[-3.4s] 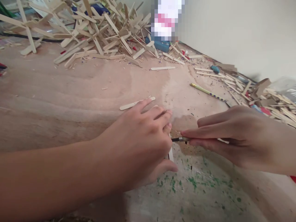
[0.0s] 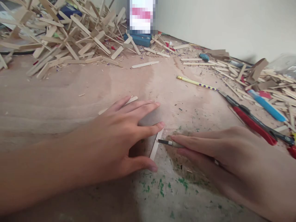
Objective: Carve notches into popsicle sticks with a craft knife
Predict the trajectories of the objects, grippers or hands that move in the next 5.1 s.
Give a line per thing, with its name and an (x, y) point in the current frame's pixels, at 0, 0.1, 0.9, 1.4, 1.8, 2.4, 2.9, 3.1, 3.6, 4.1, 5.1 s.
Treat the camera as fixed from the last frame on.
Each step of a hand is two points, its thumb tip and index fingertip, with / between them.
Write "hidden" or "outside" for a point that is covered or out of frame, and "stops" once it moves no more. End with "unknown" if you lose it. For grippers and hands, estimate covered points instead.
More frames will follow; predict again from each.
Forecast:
left hand: (157, 162)/(162, 127) (156, 162)/(162, 128) (156, 165)/(162, 127) (156, 164)/(162, 127) (159, 156)/(164, 127) (145, 133)/(147, 140) (150, 141)/(141, 148) (149, 141)/(138, 152) (150, 140)/(144, 150) (148, 138)/(144, 147) (150, 138)/(143, 149)

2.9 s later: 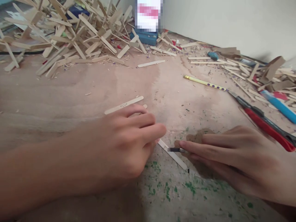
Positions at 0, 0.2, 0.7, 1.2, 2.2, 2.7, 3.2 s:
left hand: (157, 143)/(147, 150) (156, 143)/(144, 153) (157, 143)/(150, 152) (155, 139)/(150, 149) (157, 140)/(149, 151) (156, 144)/(148, 154) (152, 146)/(145, 156)
right hand: (200, 155)/(177, 148) (200, 154)/(179, 146) (195, 153)/(179, 142) (198, 153)/(181, 146) (192, 158)/(179, 155) (192, 154)/(174, 147) (198, 154)/(175, 147)

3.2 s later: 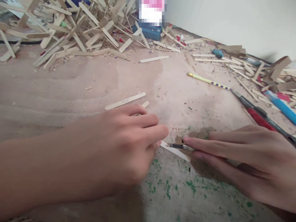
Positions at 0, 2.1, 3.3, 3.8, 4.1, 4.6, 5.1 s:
slim craft knife: (185, 147) (176, 143) (175, 144) (176, 144) stops
notched popsicle stick: (169, 147) (165, 144) stops
left hand: (154, 143)/(146, 154) (148, 159)/(152, 156) (150, 157)/(152, 152) (150, 157)/(148, 155) (151, 157)/(147, 156) (145, 157)/(148, 155) (144, 162)/(148, 157)
right hand: (201, 152)/(178, 146) (212, 154)/(184, 144) (202, 155)/(180, 145) unknown

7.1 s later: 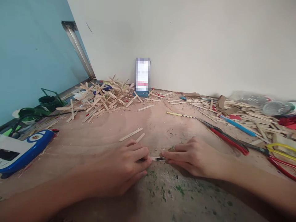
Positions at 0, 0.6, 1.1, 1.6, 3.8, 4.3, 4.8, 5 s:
slim craft knife: (163, 158) (165, 158) (169, 155) (168, 154) hidden (167, 152) (166, 151) (165, 150)
notched popsicle stick: (155, 158) (156, 158) (157, 154) (156, 161) (160, 153) (157, 152) (157, 152) (156, 150)
left hand: (146, 167)/(150, 167) (145, 168)/(150, 166) (147, 166)/(150, 165) (139, 159)/(153, 159) (145, 154)/(148, 156) (142, 149)/(149, 154) stops
right hand: (169, 160)/(159, 157) (169, 159)/(159, 156) (173, 159)/(164, 158) (174, 155)/(162, 152) unknown

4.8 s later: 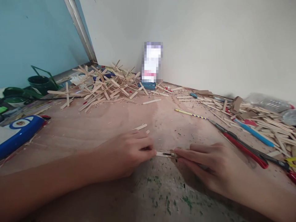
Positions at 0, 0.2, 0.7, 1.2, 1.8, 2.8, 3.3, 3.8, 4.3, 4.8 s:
left hand: (143, 150)/(152, 157) (144, 149)/(152, 158) (147, 157)/(151, 162) (148, 156)/(151, 160) (142, 160)/(149, 161) (142, 155)/(150, 159) (144, 156)/(145, 162) (148, 156)/(143, 164) (149, 158)/(145, 163) (147, 159)/(144, 163)
right hand: (182, 157)/(172, 156) (181, 157)/(170, 157) (177, 155)/(172, 161) (176, 154)/(173, 164) (176, 155)/(176, 168) (177, 155)/(171, 157) (176, 154)/(180, 164) (176, 156)/(179, 165) (173, 153)/(183, 169) (174, 153)/(183, 168)

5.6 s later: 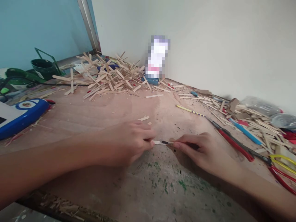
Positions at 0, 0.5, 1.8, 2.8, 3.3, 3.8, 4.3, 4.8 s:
slim craft knife: (172, 144) (175, 142) (189, 134) (178, 122) (181, 121) (176, 121) (178, 119) (182, 121)
notched popsicle stick: (159, 142) (160, 144) (159, 137) (143, 137) (141, 136) stops
left hand: (145, 144)/(147, 150) (141, 139)/(146, 149) (139, 132)/(146, 140) (162, 119)/(161, 126) (167, 127)/(165, 127) stops
right hand: (174, 142)/(173, 151) (177, 142)/(173, 146) (185, 134)/(185, 135) (177, 113)/(171, 127) (183, 115)/(172, 123) (178, 115)/(171, 125) (178, 114)/(171, 124) (184, 114)/(175, 123)

